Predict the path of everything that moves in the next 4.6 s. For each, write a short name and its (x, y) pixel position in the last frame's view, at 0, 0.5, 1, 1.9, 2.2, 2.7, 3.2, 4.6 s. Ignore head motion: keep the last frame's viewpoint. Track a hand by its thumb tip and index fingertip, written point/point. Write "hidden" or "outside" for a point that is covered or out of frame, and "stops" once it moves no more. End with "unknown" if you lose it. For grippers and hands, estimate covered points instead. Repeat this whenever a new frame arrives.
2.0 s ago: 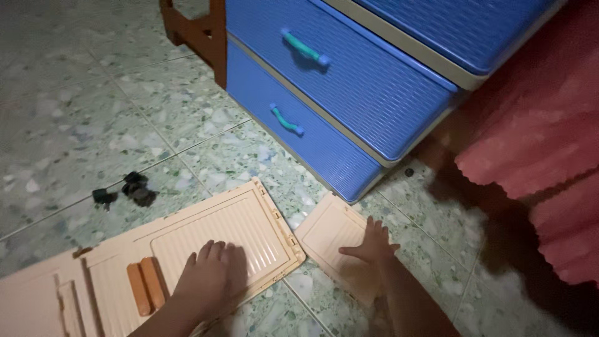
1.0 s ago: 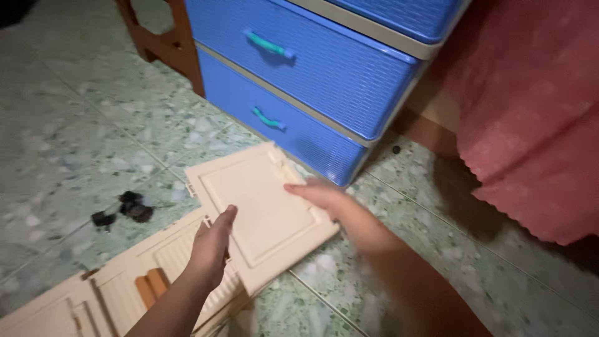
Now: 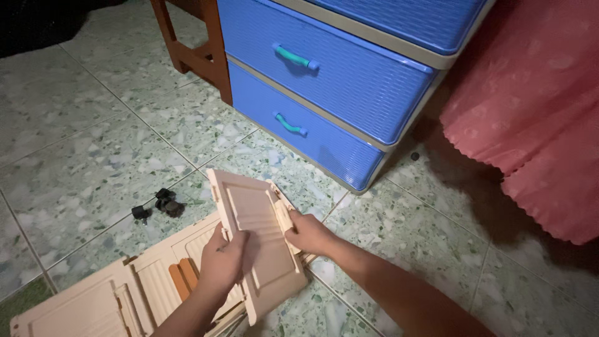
small beige plastic side panel: (259, 242) (255, 235) (266, 216) (276, 188) (265, 189) (268, 186) (296, 194) (285, 191)
left hand: (243, 231)/(242, 223) (242, 223)/(238, 218) (248, 206)/(246, 195) (171, 222)/(224, 219) (249, 229)/(258, 228) (281, 235)/(268, 229) (267, 281)/(265, 241) (281, 171)/(277, 168)
right hand: (288, 233)/(289, 220) (283, 214)/(281, 199) (303, 205)/(307, 203) (308, 172)/(291, 149) (277, 173)/(258, 170) (288, 187)/(284, 165) (317, 197)/(309, 177) (300, 208)/(293, 182)

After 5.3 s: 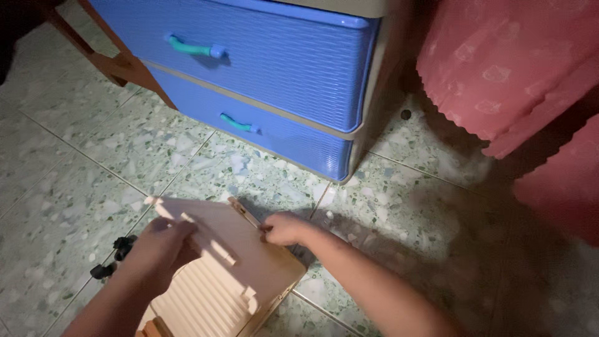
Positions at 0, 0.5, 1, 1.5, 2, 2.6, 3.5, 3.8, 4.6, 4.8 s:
small beige plastic side panel: (234, 247) (234, 246) (236, 243) (241, 226) (267, 196) (275, 203) (272, 213) (262, 210) (240, 259) (240, 257)
left hand: (189, 224)/(189, 226) (187, 221)/(190, 224) (199, 215)/(199, 218) (214, 198)/(215, 198) (243, 159)/(236, 163) (240, 165)/(225, 167) (239, 174)/(223, 174) (233, 178)/(217, 177) (196, 270)/(192, 271) (202, 274)/(201, 267)
right hand: (266, 239)/(265, 233) (271, 239)/(263, 231) (275, 239)/(265, 232) (277, 227)/(267, 227) (306, 190)/(294, 197) (307, 199)/(298, 204) (286, 204)/(277, 208) (286, 209)/(277, 213) (289, 234)/(286, 221) (277, 240)/(271, 219)

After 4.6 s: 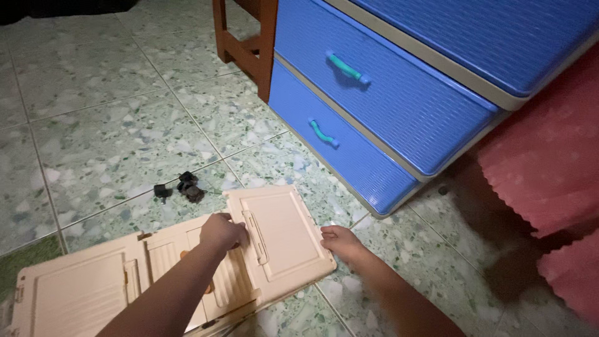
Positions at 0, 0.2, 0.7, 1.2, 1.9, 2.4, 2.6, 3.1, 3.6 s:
small beige plastic side panel: (283, 238) (285, 236) (271, 236) (268, 241) stops
left hand: (244, 229)/(236, 229) (241, 236)/(239, 231) (234, 259)/(229, 235) (121, 297)/(93, 269) (132, 292)/(123, 279) (117, 259)/(132, 280) (109, 259)/(101, 268) (157, 289)/(111, 288) (159, 295)/(126, 273)
right hand: (323, 241)/(321, 230) (318, 239)/(318, 220) (262, 285)/(256, 248) (244, 267)/(251, 229) (230, 256)/(247, 245) (217, 238)/(227, 267) (239, 232)/(247, 240) (240, 261)/(261, 239) (238, 271)/(254, 240)

